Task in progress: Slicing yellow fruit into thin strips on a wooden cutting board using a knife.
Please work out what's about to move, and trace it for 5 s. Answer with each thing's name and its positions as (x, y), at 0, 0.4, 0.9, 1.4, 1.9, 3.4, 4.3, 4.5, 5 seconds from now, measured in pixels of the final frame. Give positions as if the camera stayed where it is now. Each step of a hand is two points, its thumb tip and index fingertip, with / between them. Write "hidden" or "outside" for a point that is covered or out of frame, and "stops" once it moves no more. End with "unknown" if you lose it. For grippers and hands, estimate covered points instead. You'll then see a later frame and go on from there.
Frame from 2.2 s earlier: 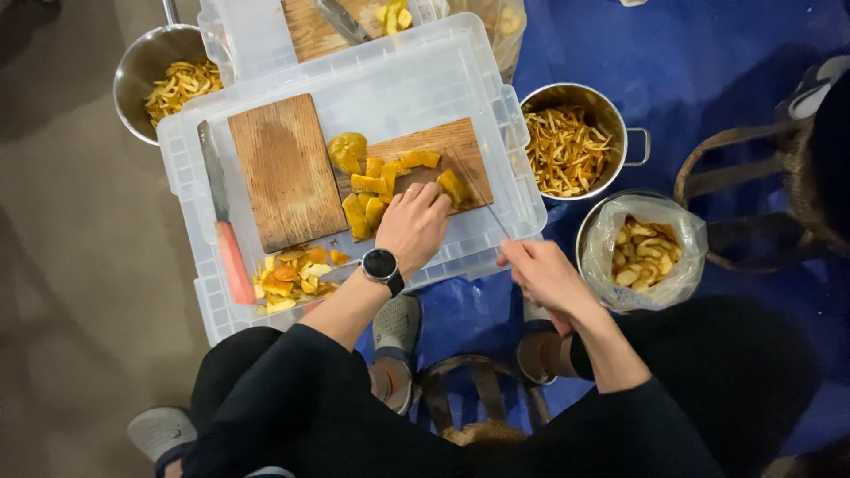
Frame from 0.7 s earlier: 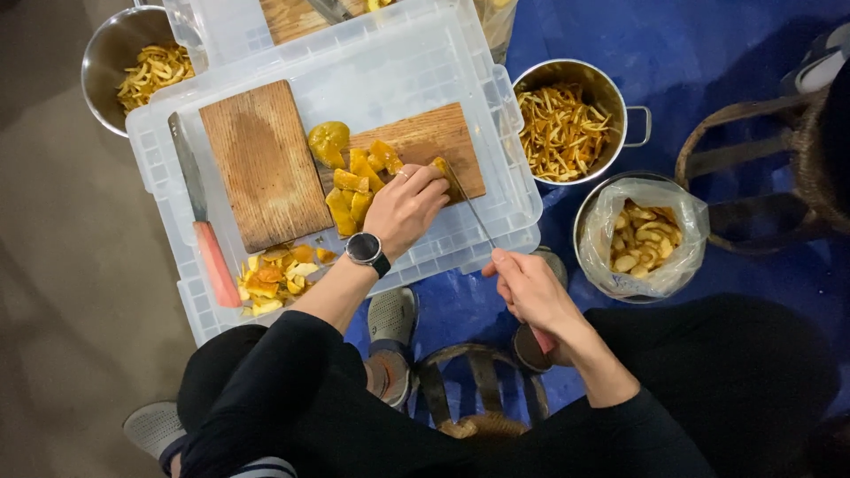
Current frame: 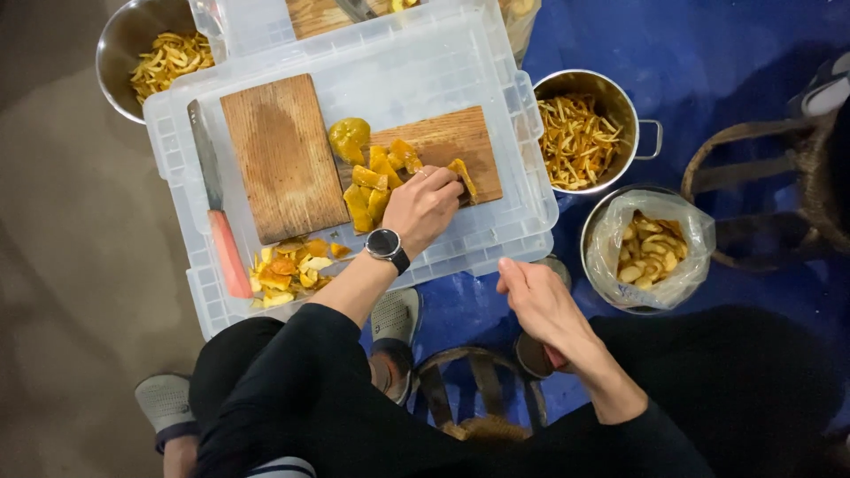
knife with pink handle and thin blade: (509, 270) (507, 268) (494, 235) (496, 243) (493, 249) (494, 236) (489, 234) (490, 234) (484, 249)
stack of yellow fruit peel: (458, 181) (461, 182) (459, 174) (454, 175) (464, 172) (474, 161) stops
orange-yellow fruit peel piece: (405, 155) (405, 155) (405, 155) (405, 155) (405, 155) (401, 151) (433, 168) (434, 168) (422, 176)
left hand: (449, 184)/(451, 179) (444, 177)/(445, 170) (468, 196)/(456, 193) (464, 194)/(452, 196) (455, 191)/(446, 198) (390, 155)/(389, 128) (437, 184)/(421, 177) (437, 179)/(423, 168) (427, 187)/(414, 178)
right hand: (508, 258)/(501, 298) (501, 258)/(498, 295) (493, 230)/(485, 264) (498, 245)/(491, 275) (494, 248)/(483, 283) (497, 235)/(484, 268) (491, 235)/(480, 264) (492, 237)/(479, 265) (485, 250)/(475, 278)

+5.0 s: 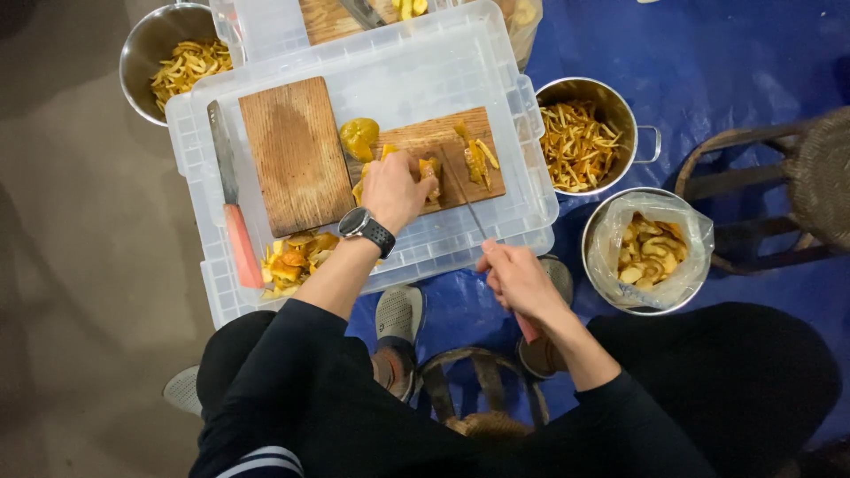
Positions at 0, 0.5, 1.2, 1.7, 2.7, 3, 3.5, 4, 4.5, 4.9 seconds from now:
knife with pink handle and thin blade: (487, 243) (496, 245) (490, 257) (482, 238) (483, 250) (482, 247) (488, 225) (509, 226) (505, 235) (487, 252)
orange-yellow fruit peel piece: (429, 175) (448, 181) (448, 178) (445, 176) (445, 176) (447, 177) (454, 155) stops
yellow fruit peel piece: (373, 177) (373, 177) (373, 177) (373, 177) (373, 177) (373, 177) (373, 177) (373, 177) (398, 169) (431, 191)
left hand: (433, 185)/(421, 177) (447, 186)/(436, 180) (438, 177)/(436, 180) (436, 177)/(438, 182) (432, 182)/(435, 183) (434, 181)/(436, 180) (438, 171)/(440, 172) (365, 159)/(364, 147) (398, 169)/(392, 157) (432, 195)/(427, 183)
right hand: (489, 244)/(479, 271) (496, 243)/(489, 274) (487, 252)/(480, 283) (479, 231)/(475, 270) (483, 241)/(478, 282) (476, 242)/(480, 281) (484, 221)/(481, 262) (508, 221)/(498, 253) (503, 230)/(495, 259) (486, 253)/(479, 284)

